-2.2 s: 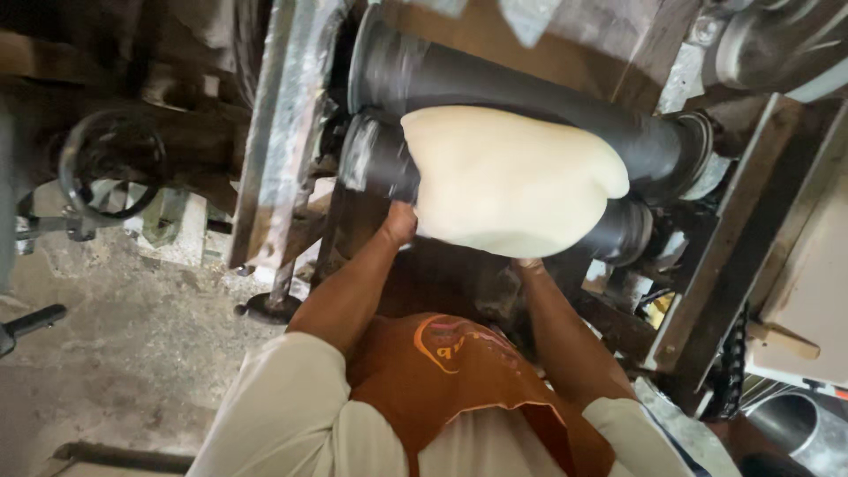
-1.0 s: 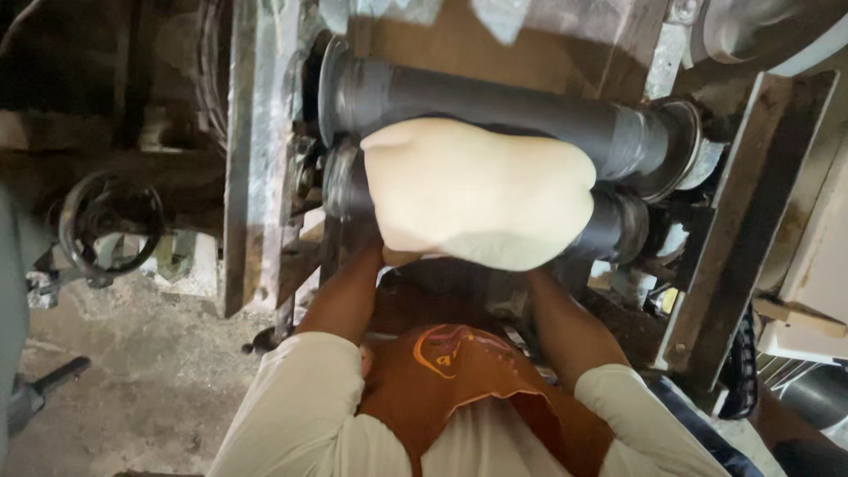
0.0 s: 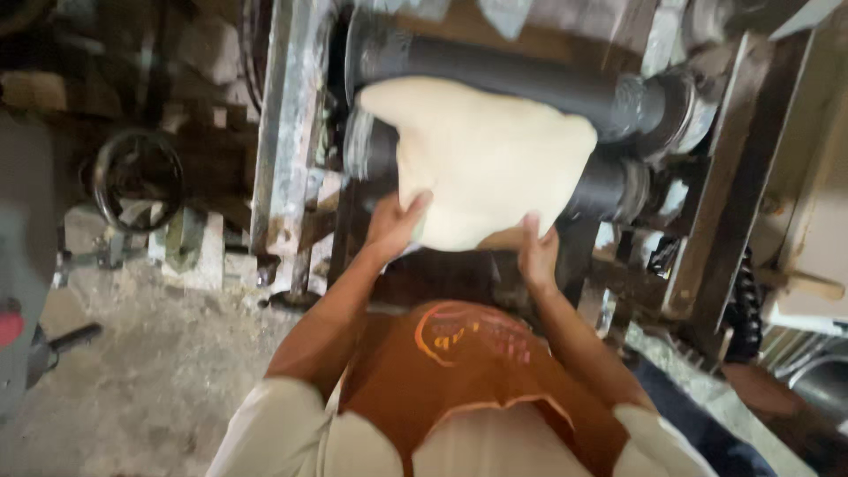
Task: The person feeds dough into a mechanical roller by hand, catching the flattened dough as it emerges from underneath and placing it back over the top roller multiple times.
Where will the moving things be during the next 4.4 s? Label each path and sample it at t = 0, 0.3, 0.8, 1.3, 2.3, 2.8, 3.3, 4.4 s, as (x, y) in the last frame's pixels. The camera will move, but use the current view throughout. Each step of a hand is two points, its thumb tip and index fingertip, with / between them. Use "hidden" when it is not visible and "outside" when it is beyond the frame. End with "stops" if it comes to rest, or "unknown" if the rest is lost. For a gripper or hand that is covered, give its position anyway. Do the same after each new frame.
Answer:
large pale dough: (484, 162) (483, 168) (493, 181) (501, 166) (472, 181) (493, 184) (492, 150) (494, 174)
left hand: (419, 188)/(423, 188) (382, 190)/(372, 175) (404, 201)/(410, 206) (421, 209)/(420, 211) (364, 213)/(348, 197) (417, 190)/(428, 190) (416, 183)/(436, 180) (424, 210)/(428, 200)
right hand: (544, 215)/(531, 205) (596, 231)/(570, 239) (549, 178)/(531, 187) (529, 202)/(511, 208) (580, 235)/(558, 214) (526, 204)/(507, 200) (527, 204)/(503, 192) (516, 207)/(504, 197)

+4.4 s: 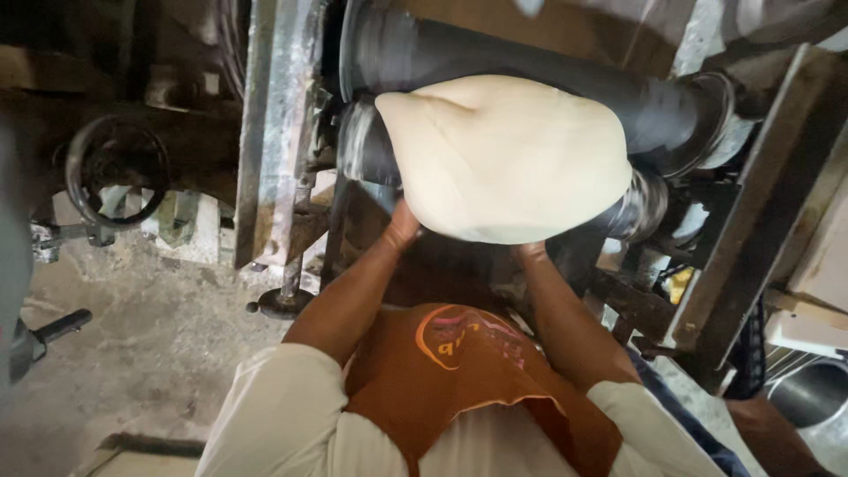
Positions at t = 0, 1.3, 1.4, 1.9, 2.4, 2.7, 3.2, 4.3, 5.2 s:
large pale dough: (510, 159) (493, 156) (492, 163) (485, 190) (502, 169) (503, 174) (505, 188) (509, 212) (502, 171)
left hand: (433, 195)/(437, 183) (419, 203)/(433, 187) (388, 211)/(411, 197) (411, 197)/(419, 200) (427, 204)/(440, 192) (372, 222)/(408, 208) (435, 178)/(446, 179) (422, 202)/(432, 208) (367, 245)/(389, 223)
right hand: (532, 196)/(519, 183) (518, 188)/(504, 177) (533, 200)/(519, 189) (530, 201)/(519, 196) (514, 187)/(500, 175) (554, 217)/(544, 207) (525, 194)/(509, 185) (513, 217)/(498, 209) (566, 242)/(553, 229)

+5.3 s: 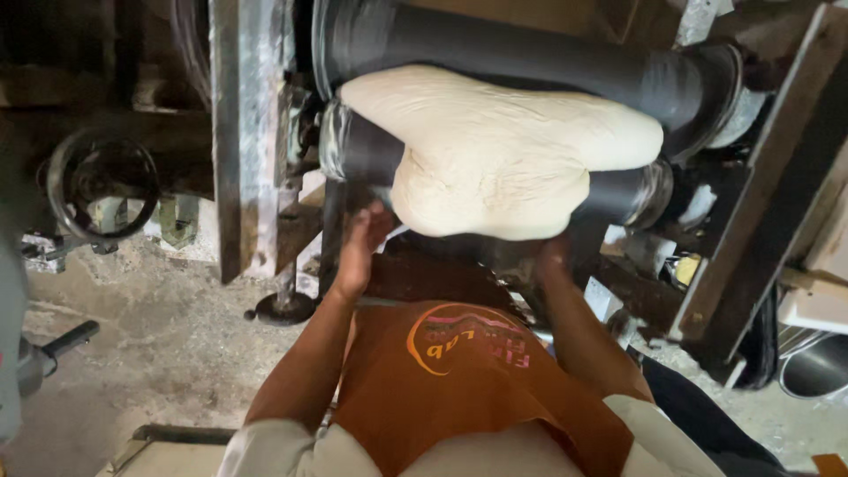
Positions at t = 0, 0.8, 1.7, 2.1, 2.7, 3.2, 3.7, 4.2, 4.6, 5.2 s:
large pale dough: (497, 150) (490, 135) (490, 159) (503, 146) (500, 162) (513, 145) (520, 166) (530, 106) (522, 172) (533, 140)
left hand: (365, 215)/(383, 204) (409, 193)/(421, 183) (412, 170)/(418, 162) (392, 204)/(392, 184) (432, 163)/(438, 152) (404, 193)/(424, 178) (434, 176)/(441, 173) (437, 151)/(454, 137) (385, 234)/(389, 214) (435, 173)/(445, 163)
right hand: (545, 217)/(530, 209) (548, 184)/(528, 166) (517, 164)/(502, 162) (557, 189)/(540, 181) (533, 184)/(517, 177) (569, 213)/(551, 193) (547, 181)/(528, 172) (586, 181)/(564, 149) (568, 262)/(542, 250) (569, 211)/(553, 180)

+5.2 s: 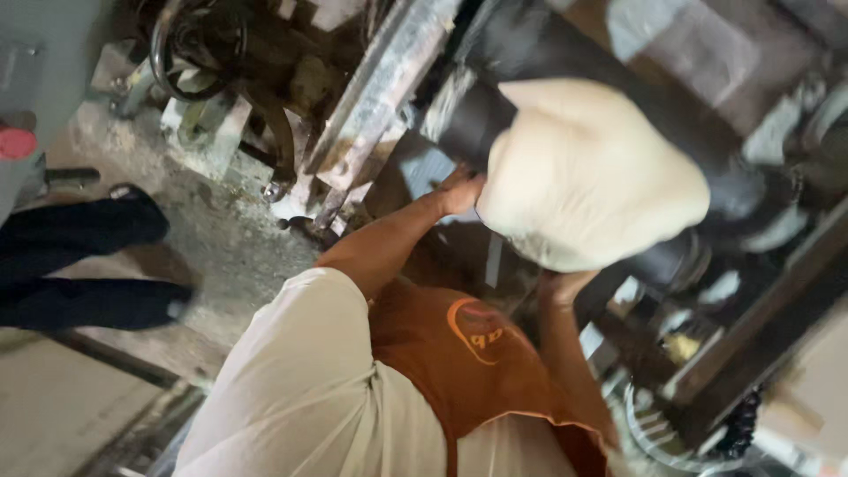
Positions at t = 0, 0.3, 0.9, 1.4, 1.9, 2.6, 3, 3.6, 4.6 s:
large pale dough: (586, 176) (575, 169) (561, 176) (580, 157) (556, 173) (580, 164) (566, 181) (601, 156) (565, 151)
left hand: (483, 175)/(491, 171) (479, 166)/(506, 169) (463, 156)/(477, 161) (482, 161)/(509, 163) (469, 157)/(472, 155) (453, 186)/(477, 172) (456, 170)/(463, 177) (485, 153)/(506, 151) (487, 171)/(496, 159)
right hand: (601, 247)/(592, 216) (623, 264)/(600, 232) (572, 207)/(556, 191) (619, 253)/(604, 233) (560, 223)/(543, 217) (629, 273)/(604, 244) (572, 217)/(556, 204) (632, 244)/(604, 217) (598, 206)/(577, 191)

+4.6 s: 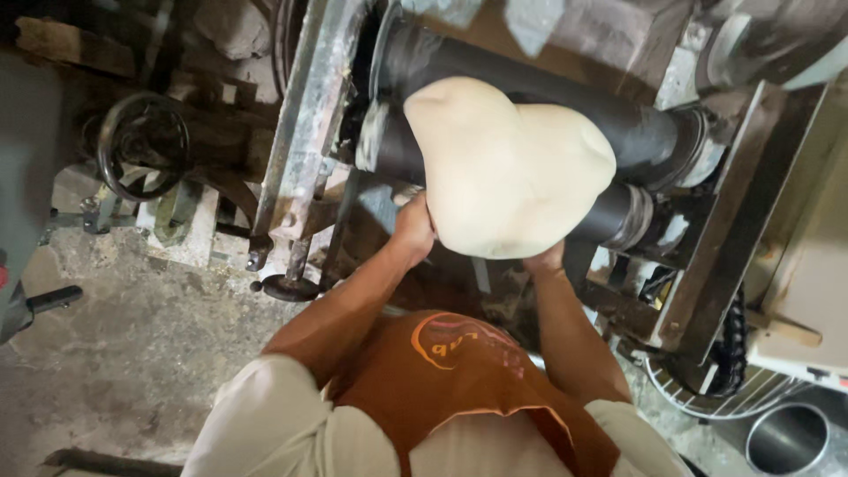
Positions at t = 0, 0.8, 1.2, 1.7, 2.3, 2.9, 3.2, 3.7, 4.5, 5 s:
large pale dough: (506, 168) (516, 186) (513, 174) (494, 198) (514, 172) (497, 197) (504, 168) (511, 177) (514, 177) (548, 182)
left hand: (436, 203)/(444, 190) (438, 200)/(444, 188) (405, 196)/(432, 188) (428, 204)/(434, 205) (430, 187)/(450, 180) (432, 187)/(445, 189) (434, 198)/(444, 198) (395, 222)/(413, 226) (422, 193)/(449, 192) (416, 204)/(426, 214)
right hand: (552, 212)/(532, 201) (532, 218)/(517, 209) (583, 243)/(551, 232) (537, 209)/(524, 200) (573, 238)/(559, 226) (537, 204)/(520, 195) (542, 212)/(526, 198) (581, 274)/(565, 259) (567, 232)/(551, 217) (570, 226)/(551, 219)

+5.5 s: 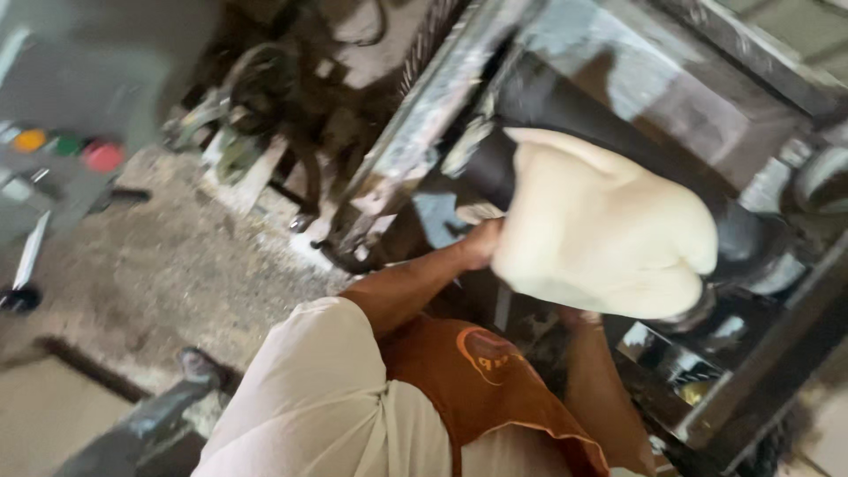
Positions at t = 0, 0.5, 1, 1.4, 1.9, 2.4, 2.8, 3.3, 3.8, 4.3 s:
large pale dough: (603, 229) (602, 239) (590, 218) (595, 240) (572, 224) (598, 224) (592, 225) (591, 217) (604, 232) (566, 224)
left hand: (518, 224)/(530, 224) (462, 235)/(465, 240) (496, 223)/(510, 227) (468, 235)/(498, 226) (494, 217)/(499, 215) (510, 200)/(541, 208) (448, 252)/(451, 246) (504, 216)/(508, 210) (483, 225)/(512, 222) (482, 215)/(491, 219)
right hand: (590, 255)/(572, 241) (572, 250)/(554, 239) (601, 265)/(584, 247) (644, 350)/(623, 326) (607, 261)/(588, 246) (656, 308)/(618, 259) (605, 335)/(597, 306) (602, 265)/(588, 247) (664, 360)/(640, 330) (596, 264)/(581, 249)

